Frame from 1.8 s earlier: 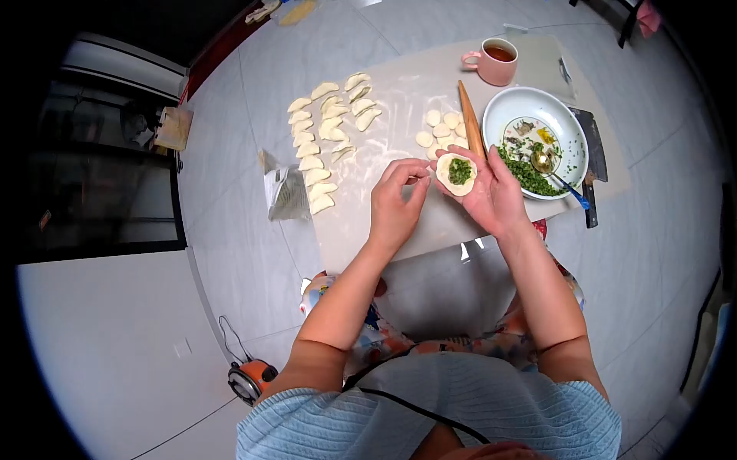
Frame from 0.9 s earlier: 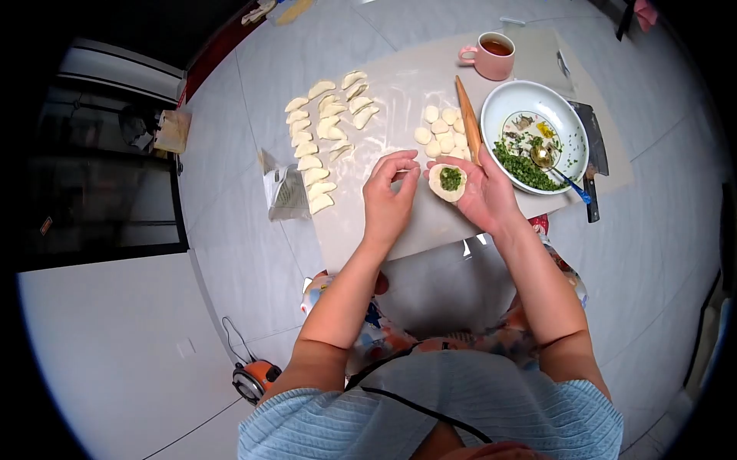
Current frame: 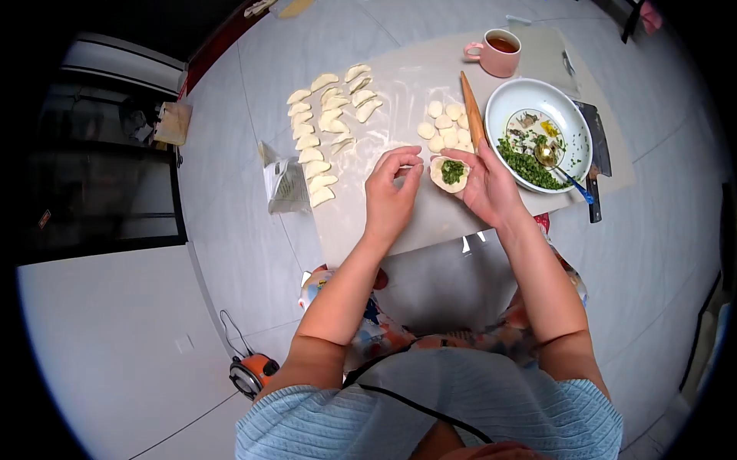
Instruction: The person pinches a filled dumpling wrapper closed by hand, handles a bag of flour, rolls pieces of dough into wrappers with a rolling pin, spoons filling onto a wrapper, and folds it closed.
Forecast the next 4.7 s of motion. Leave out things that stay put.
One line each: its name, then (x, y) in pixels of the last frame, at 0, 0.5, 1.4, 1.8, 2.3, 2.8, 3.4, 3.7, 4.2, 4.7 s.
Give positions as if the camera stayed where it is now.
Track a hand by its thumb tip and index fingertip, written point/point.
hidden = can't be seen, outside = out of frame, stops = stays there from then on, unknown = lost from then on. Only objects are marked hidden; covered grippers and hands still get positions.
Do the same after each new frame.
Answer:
dumpling with green filling: (450, 174) (445, 176) (461, 171) (456, 179) (452, 188) (439, 188) (449, 190) (451, 197) (453, 191) (456, 196)
left hand: (418, 168)/(417, 161) (416, 168)/(417, 158) (443, 192)/(440, 185) (446, 195)/(445, 185) (443, 196)/(445, 181) (442, 194)/(443, 188) (441, 194)/(447, 175) (442, 197)/(448, 186) (438, 189)/(449, 179) (444, 195)/(452, 185)
right hand: (481, 142)/(441, 155) (478, 142)/(441, 154) (491, 141)/(447, 141) (472, 153)/(440, 153) (461, 165)/(432, 165) (438, 188)/(419, 183) (440, 202)/(442, 141) (437, 208)/(438, 145) (441, 200)/(435, 160) (438, 208)/(430, 196)

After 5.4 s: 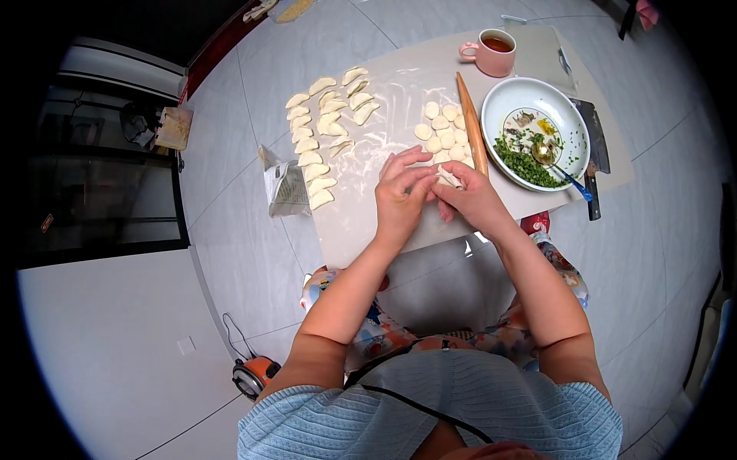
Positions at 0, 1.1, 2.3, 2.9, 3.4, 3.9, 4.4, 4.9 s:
dumpling with green filling: (449, 179) (454, 186) (434, 168) (437, 173) (438, 172) (443, 175) (438, 188) (439, 184)
left hand: (429, 179)/(433, 169) (435, 185)/(442, 182) (438, 178)/(435, 156) (445, 185)/(437, 155) (444, 185)/(431, 149) (447, 187)/(434, 148) (445, 201)/(440, 155) (441, 194)/(438, 158)
right hand: (433, 187)/(430, 174) (437, 196)/(428, 184) (445, 178)/(439, 156) (442, 175)/(443, 160) (443, 178)/(443, 168) (436, 185)/(432, 162) (441, 184)/(434, 173) (445, 180)/(436, 171)

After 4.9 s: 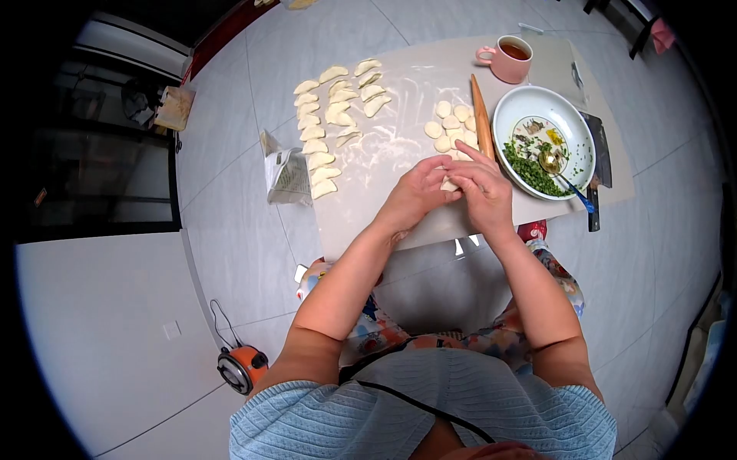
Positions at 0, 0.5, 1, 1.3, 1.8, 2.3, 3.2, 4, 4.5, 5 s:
dumpling with green filling: (450, 183) (447, 170) (456, 180) (454, 184) (447, 188) (442, 195) (402, 68) stops
wooden rolling pin: (484, 127) (484, 127) (484, 127) (484, 127) (484, 127) (484, 127) (489, 120) (545, 101) (568, 115) (584, 116)
left hand: (452, 192)/(451, 157) (440, 173)/(443, 151) (447, 174)/(455, 161) (446, 173)/(454, 165) (443, 173)/(450, 166) (448, 185)/(456, 182) (397, 68)/(399, 58) (490, 156)/(493, 134) (435, 149)/(436, 126) (484, 159)/(485, 139)
right hand: (457, 179)/(449, 169) (449, 174)/(441, 157) (446, 185)/(437, 174) (440, 189)/(431, 178) (437, 190)/(429, 179) (435, 201)/(426, 194) (483, 185)/(493, 169) (533, 156)/(545, 124) (551, 165)/(559, 137) (566, 158)/(567, 136)

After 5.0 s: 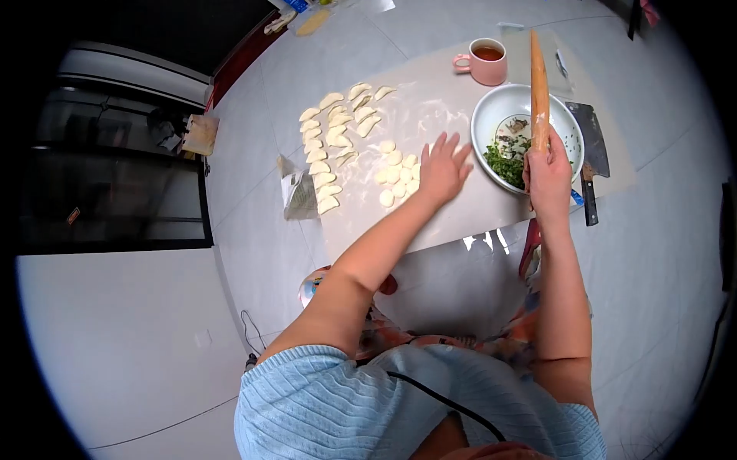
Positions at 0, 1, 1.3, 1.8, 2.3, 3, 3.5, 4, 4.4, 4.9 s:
wooden rolling pin: (540, 103) (549, 109) (548, 108) (538, 109) (515, 104) (500, 108) (486, 107) (420, 205) (412, 204) (419, 201)
round dough piece: hidden (403, 204) (410, 213) (421, 228) (415, 224) (415, 221) (415, 218) (403, 222) (403, 213) (403, 213)
round dough piece: hidden hidden hidden (406, 200) (414, 187) (426, 171) (417, 184) stops
left hand: (467, 164)/(467, 145) (443, 240)/(439, 210) (416, 204)/(419, 193) (424, 229)/(430, 213) (417, 184)/(387, 157) (438, 191)/(412, 161) (416, 218)/(411, 210) (360, 222)/(358, 212) (381, 177)/(357, 159) (389, 169)/(367, 146)
right hand: (531, 150)/(535, 128) (540, 149)/(545, 126) (539, 151)/(543, 127) (532, 151)/(537, 129) (513, 142)/(516, 121) (497, 151)/(501, 127) (484, 162)/(490, 140) (466, 217)/(466, 201) (444, 199)/(444, 167) (450, 207)/(458, 171)

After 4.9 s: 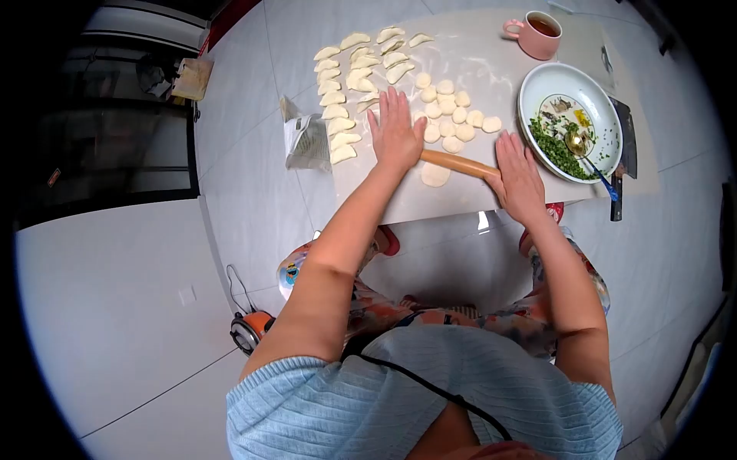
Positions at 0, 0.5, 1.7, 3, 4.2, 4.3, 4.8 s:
wooden rolling pin: (457, 163) (454, 167) (457, 184) (460, 192) (456, 189) (458, 191) (467, 193)
round dough piece: (435, 174) (430, 173) (428, 171) (422, 179) (425, 175) (426, 176) (406, 160)

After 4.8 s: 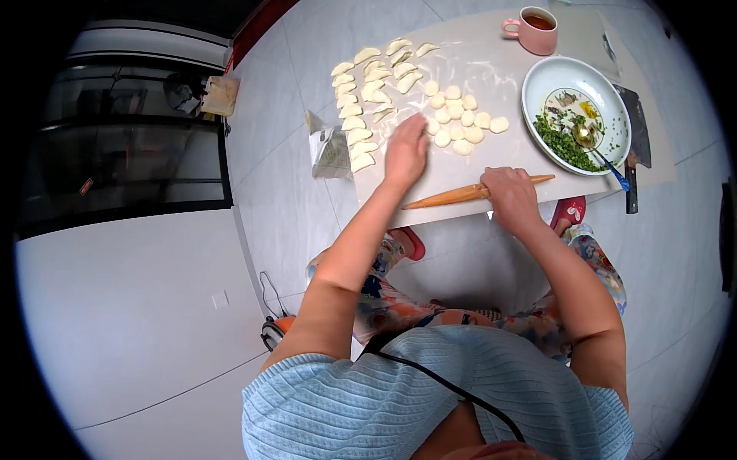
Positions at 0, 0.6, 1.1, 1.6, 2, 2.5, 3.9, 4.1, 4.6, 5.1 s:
wooden rolling pin: (476, 192) (475, 194) (470, 185) (470, 191) (465, 192) (465, 195) (499, 106) (500, 107) (514, 110) hidden
plastic flour bag: (328, 148) (328, 148) (328, 148) (328, 148) (328, 148) (328, 148) (322, 146) (307, 156) (235, 211) (479, 237)
round dough piece: (422, 165) (399, 148) stops
round dough piece: (442, 138) (451, 182) (452, 178) (450, 184) (449, 202) (449, 200) (449, 189) stops
left hand: (423, 138)/(421, 121) (434, 181)/(434, 164) unknown
right hand: (498, 190)/(488, 183) (497, 196)/(493, 187) (489, 186)/(499, 149) (497, 189)/(493, 177) (485, 198)/(483, 179) (477, 205)/(481, 165) (513, 151)/(517, 119) (511, 152)/(512, 115) (493, 165)/(487, 131) (500, 240)/(516, 203)

